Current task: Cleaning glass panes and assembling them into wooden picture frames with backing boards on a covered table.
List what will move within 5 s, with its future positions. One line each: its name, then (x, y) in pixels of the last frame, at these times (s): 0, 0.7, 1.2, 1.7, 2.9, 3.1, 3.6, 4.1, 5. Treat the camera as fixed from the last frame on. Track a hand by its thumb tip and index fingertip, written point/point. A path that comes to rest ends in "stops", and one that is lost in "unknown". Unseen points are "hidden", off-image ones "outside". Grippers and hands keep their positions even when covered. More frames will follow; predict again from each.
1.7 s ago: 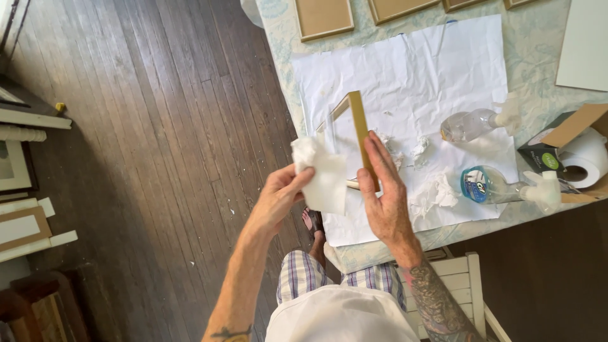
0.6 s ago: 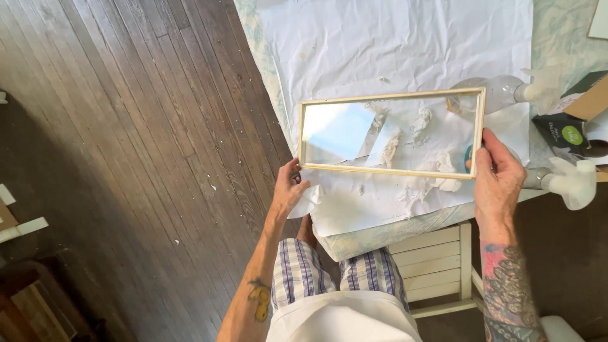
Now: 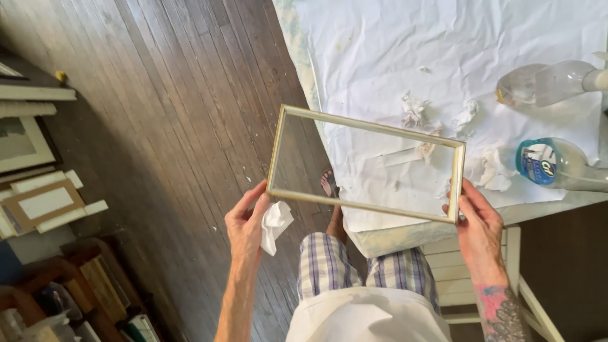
long gold picture frame with glass: (366, 163) (343, 178) (361, 190) (366, 195) (375, 184) (377, 184) (370, 184) (365, 186) (370, 187)
white paper tissue: (275, 225) (243, 243) (263, 236) (264, 243) (288, 218) (291, 224) (403, 201) (412, 203) (272, 199)
left hand: (267, 195)/(269, 183) (242, 211)/(240, 198) (264, 213)/(263, 204) (263, 219)/(261, 210) (287, 198)/(286, 193) (285, 208)/(296, 205) (398, 205)/(392, 199) (404, 201)/(403, 195) (269, 192)/(265, 188)
right hand: (458, 197)/(461, 181) (454, 211)/(457, 189) (459, 223)/(460, 203) (472, 237)/(475, 214) (457, 207)/(460, 197) (458, 206)/(461, 197) (451, 209)/(455, 200) (449, 209)/(453, 201) (446, 210)/(449, 201)

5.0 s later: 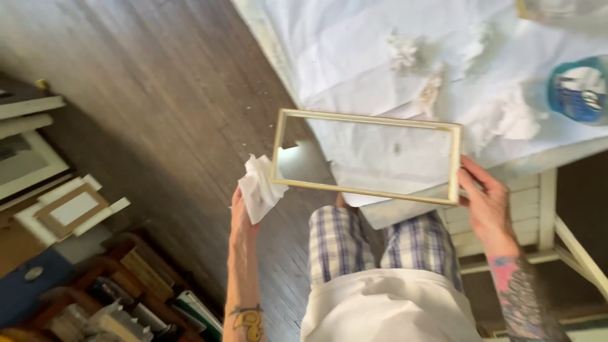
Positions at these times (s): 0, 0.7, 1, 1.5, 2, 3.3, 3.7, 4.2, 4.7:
long gold picture frame with glass: (366, 157) (361, 158) (362, 158) (358, 154) (357, 154) (348, 153) (320, 144) outside outside
white paper tissue: (260, 187) (276, 187) (278, 187) (276, 184) (276, 182) (268, 173) (242, 184) (251, 73) (253, 80)
left hand: (254, 181)/(252, 176) (280, 185)/(271, 166) (282, 184)/(271, 168) (280, 181)/(272, 170) (278, 181)/(271, 168) (272, 173)/(264, 158) (244, 180)/(234, 166) (253, 68)/(239, 62) (254, 77)/(242, 69)
right hand: (457, 172)/(460, 160) (449, 174)/(454, 160) (449, 173)/(456, 160) (453, 178)/(454, 166) (444, 201)/(443, 184) (414, 214)/(424, 198) (409, 187)/(416, 166) outside outside

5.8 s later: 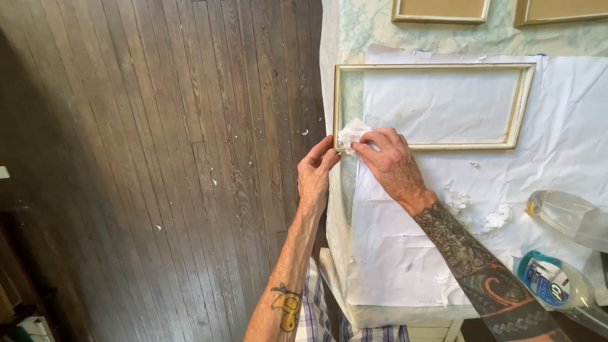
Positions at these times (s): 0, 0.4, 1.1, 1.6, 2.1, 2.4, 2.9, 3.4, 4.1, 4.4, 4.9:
long gold picture frame with glass: (430, 106) (427, 107) (439, 121) outside outside outside (394, 113) (395, 113) (411, 111) stops
white paper tissue: (354, 134) (368, 132) (440, 140) outside outside outside outside (535, 145) (525, 134) (522, 125) (514, 126)
left hand: (334, 150)/(330, 136) (333, 145)/(332, 130) (369, 175)/(352, 145) outside outside (519, 175)/(530, 111) (290, 132)/(285, 104) (292, 135)/(299, 118) (304, 132)/(311, 120) (306, 133)/(312, 120) (311, 137)/(312, 120)
right hand: (359, 151)/(354, 145) (373, 142)/(372, 137) (460, 133)/(452, 127) outside outside outside outside (553, 132)/(551, 121) (539, 118)/(539, 124) (537, 109)/(534, 108) (527, 116)/(522, 110)

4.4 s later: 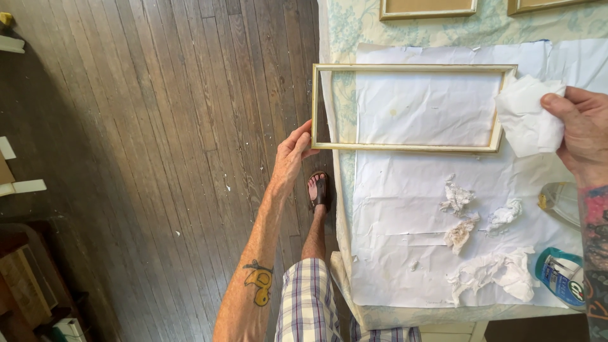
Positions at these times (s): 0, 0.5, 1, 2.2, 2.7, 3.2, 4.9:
long gold picture frame with glass: (411, 107) (413, 106) (402, 108) (398, 109) (399, 110) (409, 105) hidden
white paper tissue: (529, 115) (521, 117) (513, 123) (506, 87) (504, 83) (476, 92) outside
left hand: (306, 135)/(313, 122) (312, 138)/(313, 122) (314, 141)/(311, 124) (313, 140)/(310, 122) (314, 139)/(310, 121) (320, 133)/(315, 114) unknown
right hand: (544, 98)/(541, 97) (533, 105)/(529, 100) (518, 111)/(514, 115) (491, 119)/(496, 93) (493, 112)/(492, 89) (471, 105)/(473, 88) outside

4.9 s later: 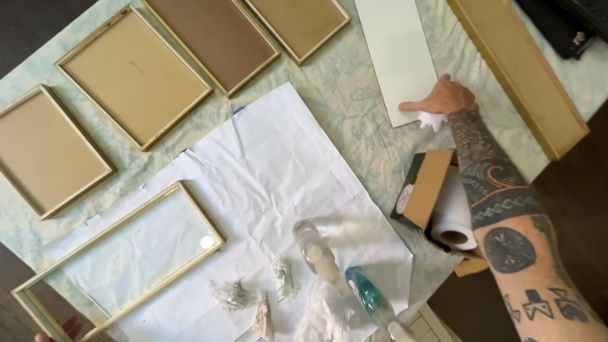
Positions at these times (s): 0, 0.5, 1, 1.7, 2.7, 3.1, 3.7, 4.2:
white paper tissue: (432, 121) (451, 105) outside hidden outside outside (222, 294) (219, 236)
white and brown backing board: (399, 55) (403, 46) (295, 227) outside outside outside (139, 298) (154, 243)
right hand: (399, 109)/(447, 80) (421, 88)/(444, 80) (518, 244)/(486, 217) unknown

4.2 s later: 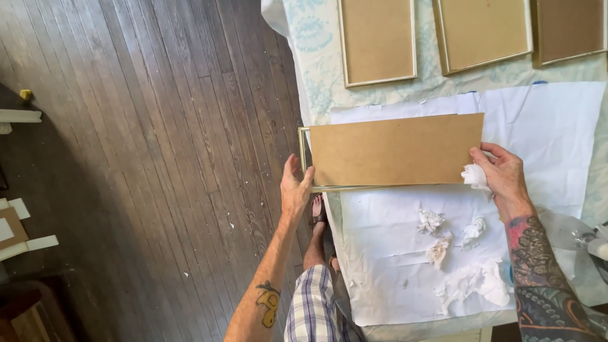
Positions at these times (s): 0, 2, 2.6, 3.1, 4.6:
long gold picture frame with glass: (380, 158) outside outside outside outside
white paper tissue: (476, 177) outside outside outside outside
white and brown backing board: (396, 151) outside outside outside outside
left hand: (311, 169)/(292, 155) outside outside outside (561, 62)/(566, 61)
right hand: (470, 151)/(473, 148) outside outside outside outside

